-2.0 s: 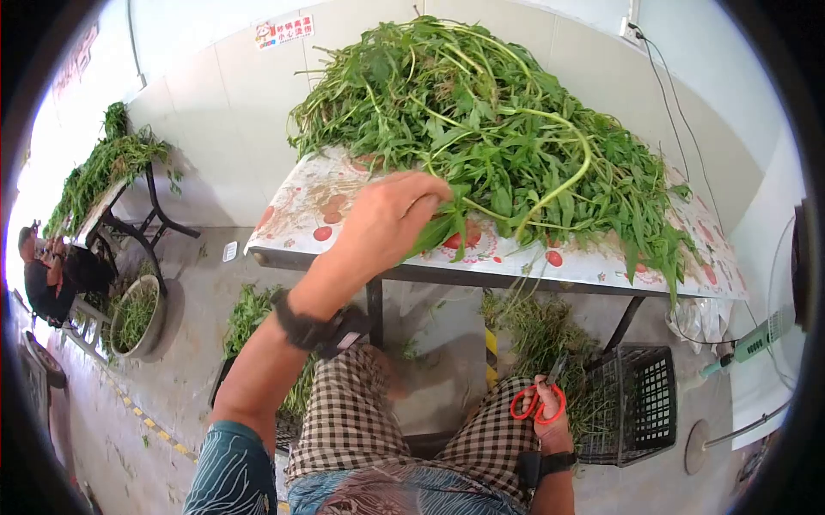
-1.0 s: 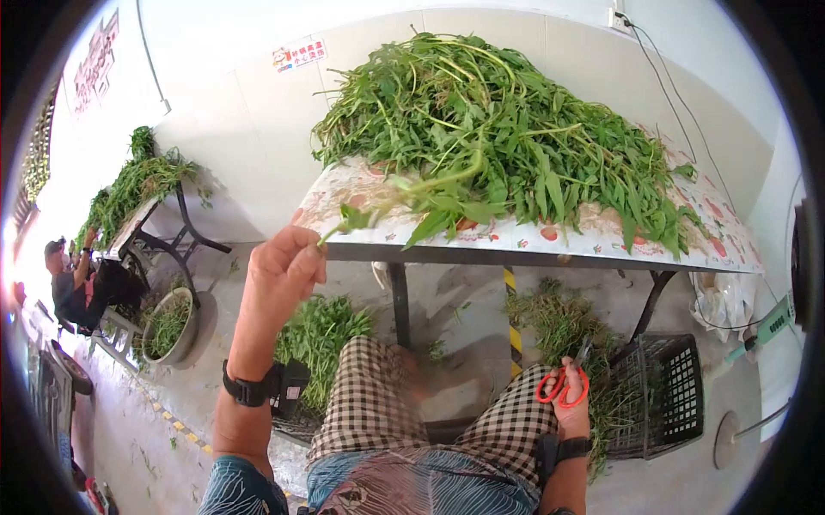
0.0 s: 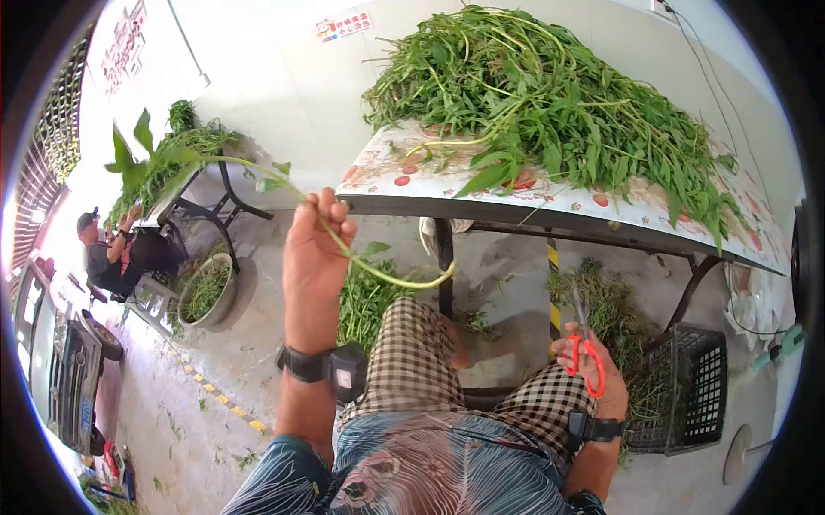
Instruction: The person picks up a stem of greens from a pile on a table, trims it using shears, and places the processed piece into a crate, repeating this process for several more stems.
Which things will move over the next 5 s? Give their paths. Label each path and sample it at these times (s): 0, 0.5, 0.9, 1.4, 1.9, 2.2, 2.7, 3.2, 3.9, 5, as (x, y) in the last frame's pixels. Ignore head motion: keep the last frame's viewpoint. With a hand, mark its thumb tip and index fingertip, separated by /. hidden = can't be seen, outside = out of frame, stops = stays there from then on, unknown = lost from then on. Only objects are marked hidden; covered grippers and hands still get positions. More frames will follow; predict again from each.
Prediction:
red-handled scissors: (585, 348) (535, 360) (530, 360) (534, 363) (540, 339) (537, 345) (541, 341) (539, 341) (550, 340) (593, 339)
bunch of leafy green stems: (294, 188) (374, 182) (407, 197) (441, 215) (480, 225) (476, 227) (492, 227) (486, 225) (469, 231) (420, 202)
left hand: (300, 201)/(312, 196) (389, 207)/(398, 207) (413, 220)/(421, 220) (446, 237)/(450, 236) (499, 263)/(498, 259) (498, 258)/(496, 255) (513, 277)/(515, 282) (494, 252)/(502, 250) (497, 266)/(504, 265) (431, 226)/(452, 232)
right hand: (590, 343)/(571, 327) (516, 385)/(525, 328) (514, 378)/(515, 340) (530, 373)/(510, 352) (526, 340)/(524, 326) (522, 348)/(519, 334) (526, 343)/(525, 327) (528, 341)/(521, 331) (536, 334)/(529, 329) (586, 335)/(575, 319)

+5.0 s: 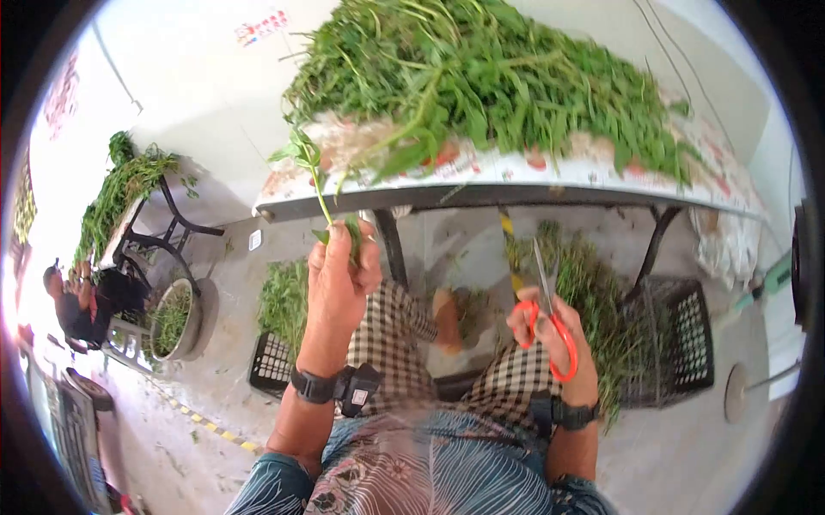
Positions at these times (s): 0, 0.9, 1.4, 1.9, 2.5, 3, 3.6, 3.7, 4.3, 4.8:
red-handled scissors: (547, 319) (532, 266) (545, 283) (557, 286) (540, 292) (413, 233) (530, 116) (502, 126) (394, 66) (355, 46)
bunch of leafy green stems: (322, 203) (377, 140) (401, 153) (255, 131) (179, 163) (185, 150) (273, 212) (287, 209) (348, 236) (326, 235)
long branching green stem: hidden (421, 113) (434, 111) (351, 82) (277, 86) (253, 103) (307, 166) (334, 184) (385, 177) (339, 174)
left hand: (337, 228)/(363, 229) (382, 179)/(375, 172) (386, 185)/(380, 176) (284, 166)/(288, 146) (207, 165)/(214, 144) (221, 152)/(229, 142) (307, 230)/(321, 213) (338, 250)/(349, 233) (391, 309)/(397, 301) (361, 258)/(371, 256)
right hand: (536, 319)/(524, 299) (503, 265)/(503, 243) (521, 283)/(519, 264) (539, 286)/(531, 269) (519, 292)/(512, 282) (386, 228)/(396, 255) (522, 86)/(503, 94) (484, 94)/(468, 109) (367, 55)/(375, 57) (327, 56)/(338, 46)

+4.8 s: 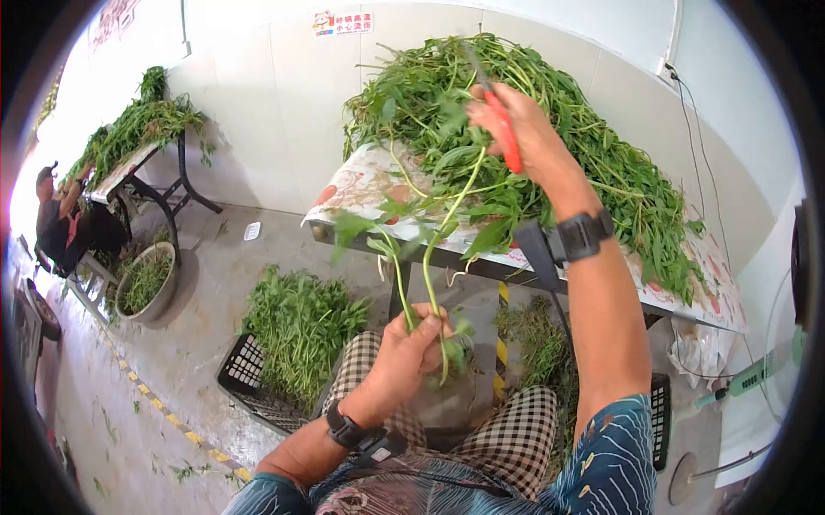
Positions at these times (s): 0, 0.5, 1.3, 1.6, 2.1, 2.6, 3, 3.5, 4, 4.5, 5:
red-handled scissors: (495, 111) (573, 169) (511, 390) (517, 387) (536, 386) (531, 361) (485, 368) (468, 337) (445, 254) (420, 250) (430, 255)
bunch of leafy green stems: (400, 283) (372, 265) (423, 295) (446, 298) (445, 299) (400, 303) (392, 304) (287, 297) (259, 261) (253, 265) (254, 265)
long branching green stem: (441, 232) (389, 243) (431, 272) (448, 274) (446, 277) (451, 284) (423, 281) (346, 258) (312, 225) (318, 233) (327, 235)
left hand: (433, 317)/(441, 317) (419, 294)/(421, 289) (474, 321)/(466, 315) (495, 330)/(491, 326) (490, 330)/(486, 328) (456, 315)/(455, 312) (435, 323)/(437, 320) (326, 304)/(345, 306) (298, 264)/(313, 250) (290, 274)/(309, 260) (289, 279)/(309, 272)
right hand: (470, 108)/(472, 98) (571, 146)/(538, 132) (516, 383)/(500, 367) (516, 382)/(506, 364) (517, 385)/(520, 366) (509, 358)/(523, 338) (465, 368)/(472, 344) (466, 340)/(445, 313) (455, 231)/(416, 241) (422, 222)/(404, 243) (415, 246)/(407, 251)

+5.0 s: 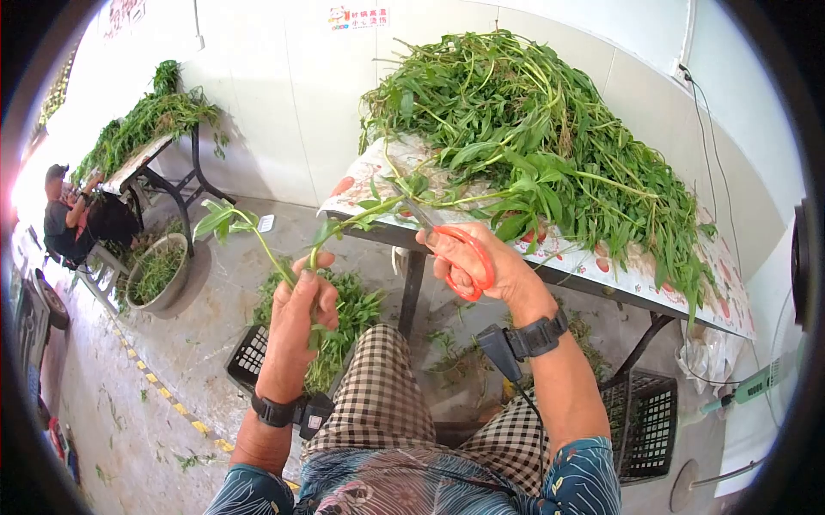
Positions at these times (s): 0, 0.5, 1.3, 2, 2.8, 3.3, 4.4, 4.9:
red-handled scissors: (449, 247) (531, 229) (532, 236) (479, 186) (611, 199) (621, 194) (514, 400) (511, 394)
bunch of leafy green stems: (271, 252) (367, 119) (361, 107) (324, 186) (312, 183) (371, 164) (374, 254) (411, 260)
curved leafy stem with roots: hidden (486, 195) (486, 195) (452, 202) (521, 135) (516, 187) (392, 237) (421, 230)
left hand: (306, 267)/(326, 261) (396, 127)/(397, 135) (351, 120)/(356, 120) (350, 173)/(359, 183) (349, 182)/(359, 190) (434, 216)/(432, 195) (409, 263)/(415, 266) (437, 294)/(439, 295)
right hand: (434, 237)/(425, 242) (525, 207)/(508, 218) (525, 214)/(512, 229) (489, 197)/(487, 168) (590, 187)/(594, 168) (593, 198)/(599, 157) (496, 416)/(503, 365) (503, 394)/(487, 372)

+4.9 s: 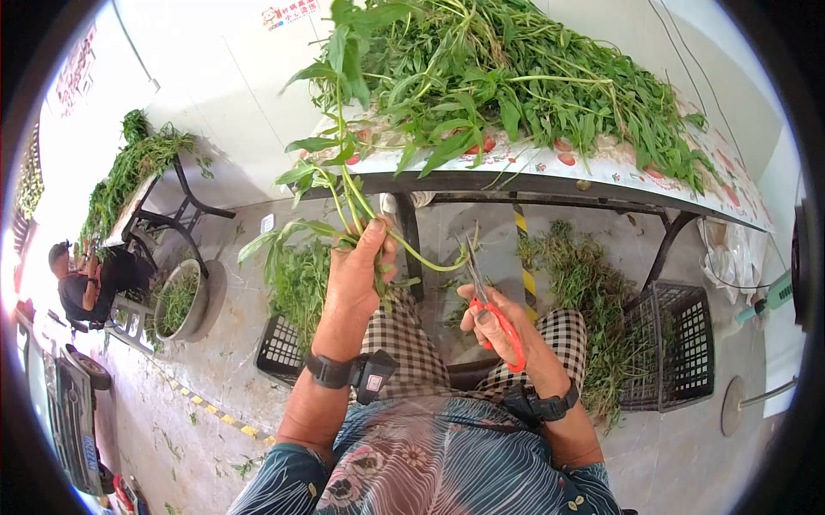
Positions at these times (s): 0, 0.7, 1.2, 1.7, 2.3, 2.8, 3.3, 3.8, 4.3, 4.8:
red-handled scissors: (490, 312) (492, 315) (493, 314) (497, 311) (514, 311) (479, 317) (474, 305) (496, 304) (515, 291) (465, 144)
bunch of leafy green stems: (346, 196) (352, 200) (341, 193) (355, 200) (354, 192) (378, 191) (388, 195) (378, 190) (209, 200) (292, 176)
curved leafy stem with roots: (348, 167) (365, 181) (358, 182) (366, 182) (351, 158) hidden hidden hidden hidden hidden
left hand: (377, 221)/(386, 223) (385, 222)/(394, 225) (369, 203)/(379, 206) (382, 212)/(389, 216) (390, 212)/(394, 212) (417, 230)/(415, 225) (423, 233)/(424, 232) (394, 230)/(403, 216) (240, 166)/(251, 158) (323, 151)/(330, 147)
right hand: (474, 311)/(464, 294) (475, 319)/(468, 305) (479, 316)/(473, 299) (490, 308)/(475, 296) (511, 310)/(493, 287) (463, 314)/(456, 300) (460, 296)/(449, 294) (476, 296)/(473, 300) (493, 295)/(490, 282) (438, 162)/(436, 132)

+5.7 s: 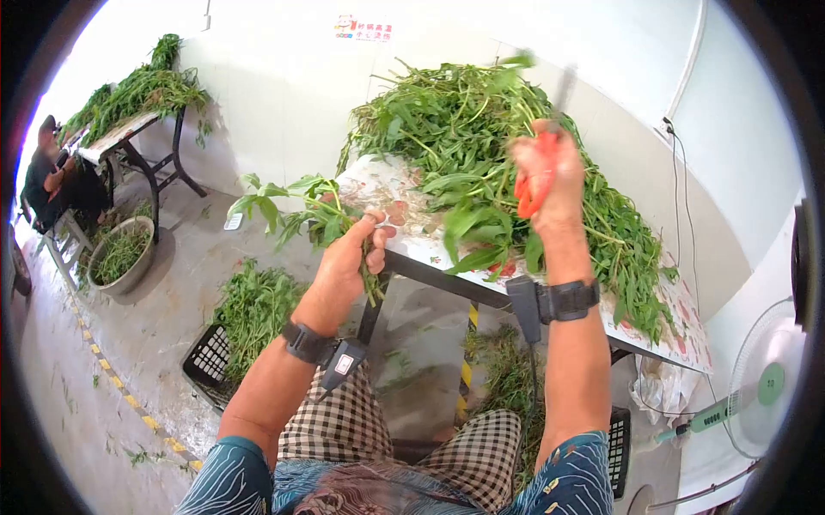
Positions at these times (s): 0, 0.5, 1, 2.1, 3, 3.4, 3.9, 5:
red-handled scissors: (544, 157) (565, 228) (529, 258) (534, 173) (706, 231) (695, 266) (642, 337) (555, 354)
bunch of leafy green stems: (327, 216) (354, 212) (388, 220) (337, 199) (334, 202) (339, 202) (395, 230) (413, 306)
short leafy sprig: (518, 103) (546, 176) (438, 203) hidden hidden hidden hidden hidden
long leafy green stem: hidden hidden hidden (491, 170) (705, 199) (667, 232) (594, 296) (513, 243)
left hand: (371, 217)/(381, 219) (409, 224)/(418, 231) (445, 250)/(447, 254) (382, 209)/(388, 210) (381, 212)/(387, 213) (384, 211)/(389, 211) (445, 257)/(448, 257) (489, 338)/(485, 318)
right hand: (522, 148)/(533, 128) (552, 217)/(557, 191) (504, 249)/(514, 227) (544, 179)/(541, 154) (704, 210)/(708, 208) (701, 244)/(701, 242) (649, 318)/(645, 302) (519, 357)/(553, 313)

